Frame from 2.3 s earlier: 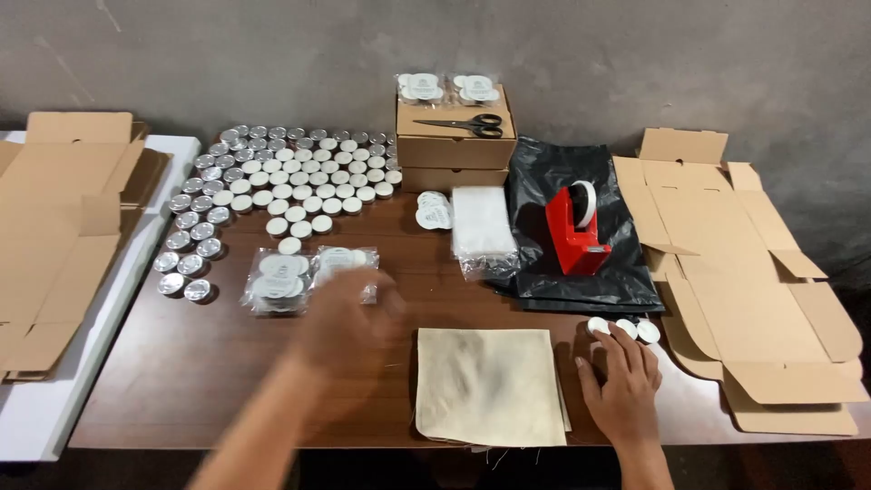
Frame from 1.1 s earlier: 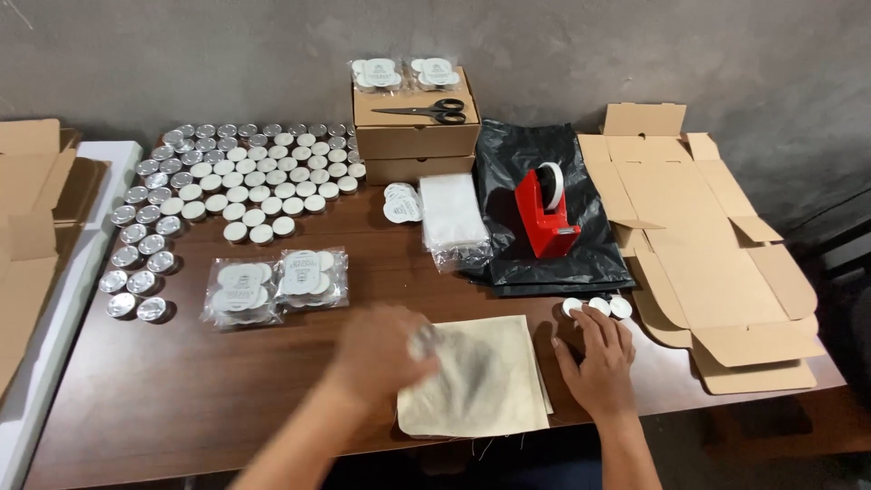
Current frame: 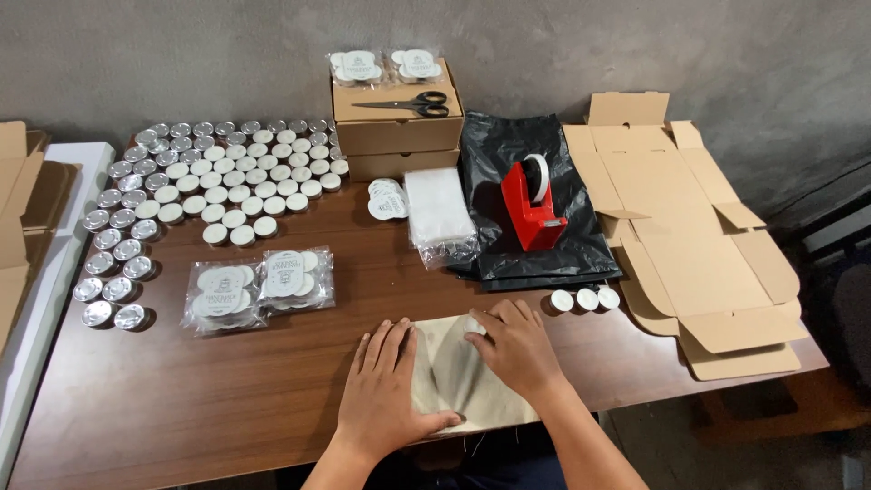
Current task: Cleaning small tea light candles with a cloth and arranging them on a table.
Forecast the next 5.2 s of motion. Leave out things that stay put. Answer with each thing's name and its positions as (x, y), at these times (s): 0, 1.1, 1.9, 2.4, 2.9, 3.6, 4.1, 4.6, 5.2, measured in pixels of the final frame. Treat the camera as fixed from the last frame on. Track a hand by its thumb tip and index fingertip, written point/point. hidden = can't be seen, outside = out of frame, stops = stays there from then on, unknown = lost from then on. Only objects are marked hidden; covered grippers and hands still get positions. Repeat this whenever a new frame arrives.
white tea light candle in metal cup: (475, 325) (458, 371) (473, 387) (522, 352) (517, 338) (465, 337) (505, 317) (457, 350) (456, 354)
right hand: (469, 339)/(473, 311) (450, 388)/(450, 361) (463, 401)/(464, 376) (511, 365)/(515, 335) (507, 346)/(514, 321) (460, 347)/(462, 324) (496, 324)/(500, 303) (453, 365)/(450, 339) (450, 366)/(447, 342)

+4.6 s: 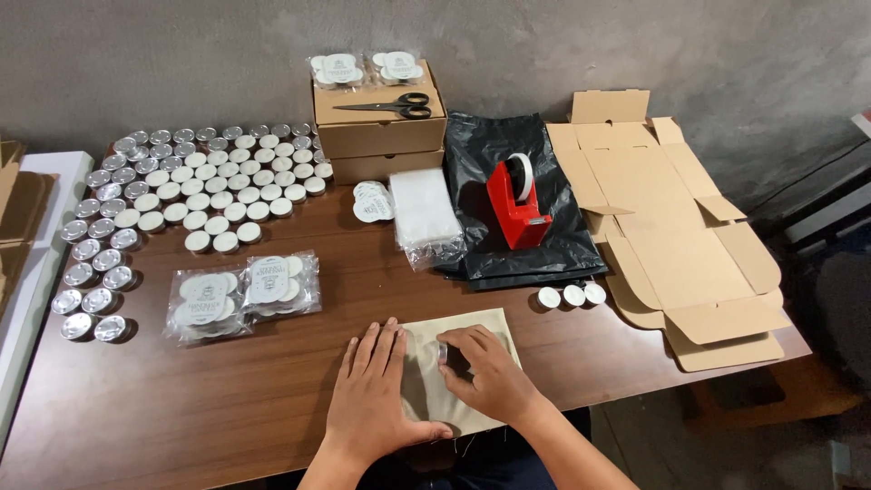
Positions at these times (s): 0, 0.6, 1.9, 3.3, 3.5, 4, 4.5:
white tea light candle in metal cup: (444, 353) (443, 357) (441, 360) (439, 360) (440, 370) (445, 363) (443, 361)
right hand: (442, 367)/(438, 342) (438, 368)/(435, 344) (437, 372)/(431, 345) (433, 380)/(434, 343) (436, 385)/(432, 361) (436, 379)/(436, 350) (434, 377)/(433, 345)

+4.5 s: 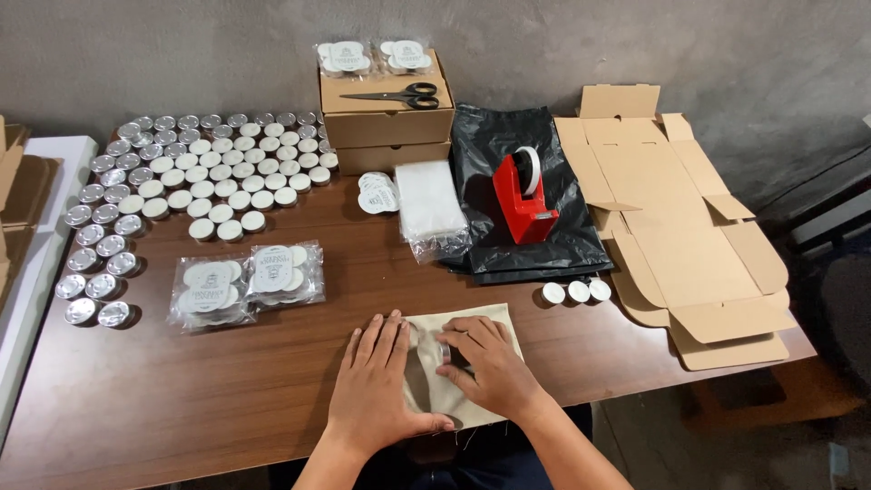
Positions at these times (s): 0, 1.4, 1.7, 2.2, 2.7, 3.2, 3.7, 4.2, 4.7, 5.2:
white tea light candle in metal cup: (446, 354) (449, 371) (511, 351) (535, 311) (530, 298) (533, 291) stops
white tea light candle in metal cup: (201, 229) (201, 229) (201, 229) (201, 229) (201, 229) (201, 229) (201, 229) (203, 228) (186, 205) (454, 358)
left hand: (456, 429)/(405, 323) (457, 429)/(404, 324) (456, 430)/(402, 322) (456, 429)/(403, 323) (457, 427)/(403, 320) (458, 427)/(403, 321) (411, 367)/(388, 317) (190, 238)/(206, 228) (198, 206)/(191, 204) (458, 400)/(445, 330)
right hand: (437, 369)/(437, 337) (441, 386)/(442, 368) (529, 356)/(490, 340) (527, 321)/(537, 301) (538, 327)/(534, 303) (530, 331)/(530, 308) (527, 333)/(541, 345) stops

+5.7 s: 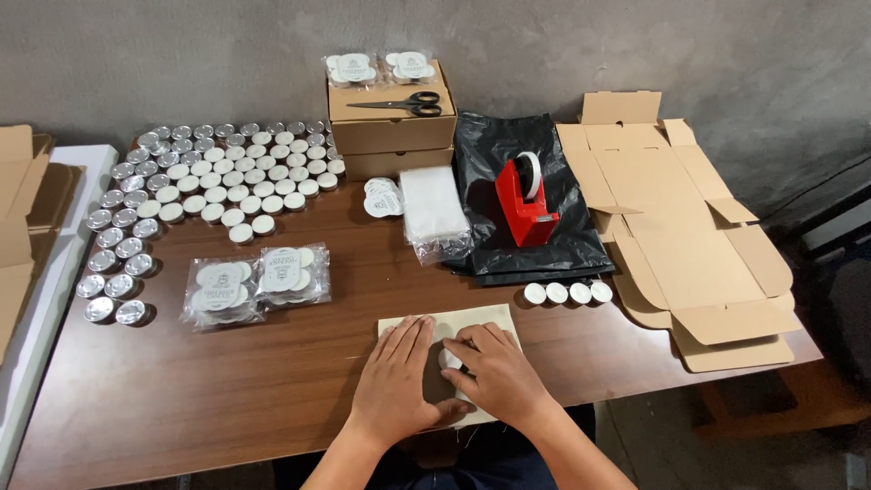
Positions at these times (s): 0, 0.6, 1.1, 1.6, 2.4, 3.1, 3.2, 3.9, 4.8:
white tea light candle in metal cup: (450, 358) (467, 342) (445, 374) (470, 337) (483, 319) (461, 332) (478, 316) (472, 347) (516, 339)
left hand: (472, 406)/(430, 322) (471, 419)/(429, 320) (463, 405)/(429, 320) (471, 421)/(427, 321) (469, 420)/(427, 321) (471, 421)/(426, 321) (472, 421)/(426, 320) (469, 425)/(426, 321) (474, 428)/(428, 320)
right hand: (446, 371)/(447, 342) (463, 354)/(458, 328) (447, 389)/(438, 362) (472, 350)/(467, 327) (479, 333)/(480, 303) (459, 352)/(453, 324) (473, 329)/(475, 301) (474, 361)/(468, 337) (511, 352)/(507, 327)

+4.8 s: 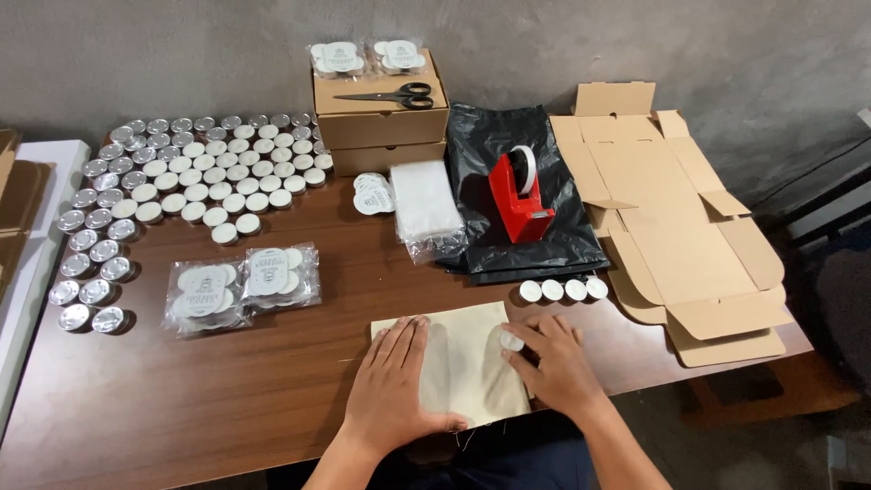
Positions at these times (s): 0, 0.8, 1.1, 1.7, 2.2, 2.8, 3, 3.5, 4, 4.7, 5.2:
white tea light candle in metal cup: (512, 339) (502, 323) (455, 376) (477, 327) (446, 350) (445, 362) (442, 350) (440, 356) (439, 353) (438, 350) (437, 347)
right hand: (507, 352)/(502, 327) (497, 335)/(495, 309) (458, 381)/(447, 356) (473, 342)/(467, 317) (447, 364)/(440, 343) (441, 376)/(432, 352) (440, 363)/(435, 336) (438, 365)/(436, 349) (439, 364)/(433, 337) (442, 362)/(433, 338) (437, 370)/(435, 335)

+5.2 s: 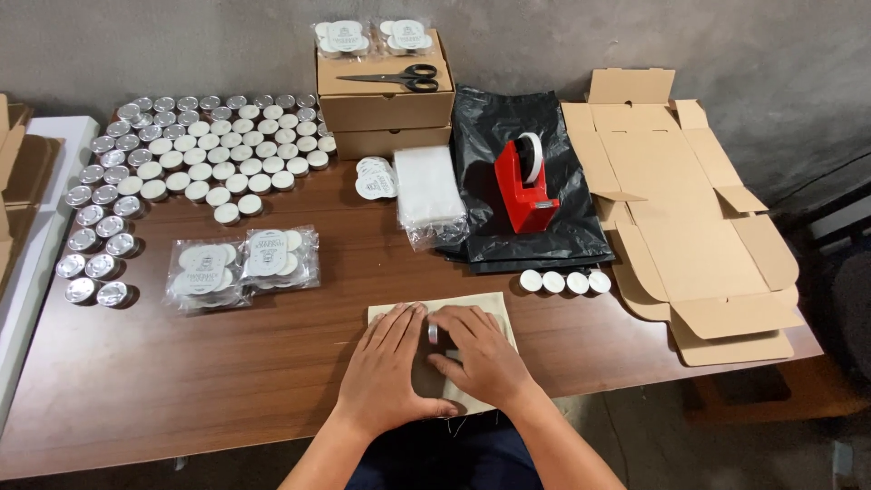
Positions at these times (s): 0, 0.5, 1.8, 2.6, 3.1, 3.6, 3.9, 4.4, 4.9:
white tea light candle in metal cup: (433, 333) (435, 340) (433, 345) (437, 344) (436, 349) (436, 345) (438, 340) (437, 341) (435, 352)

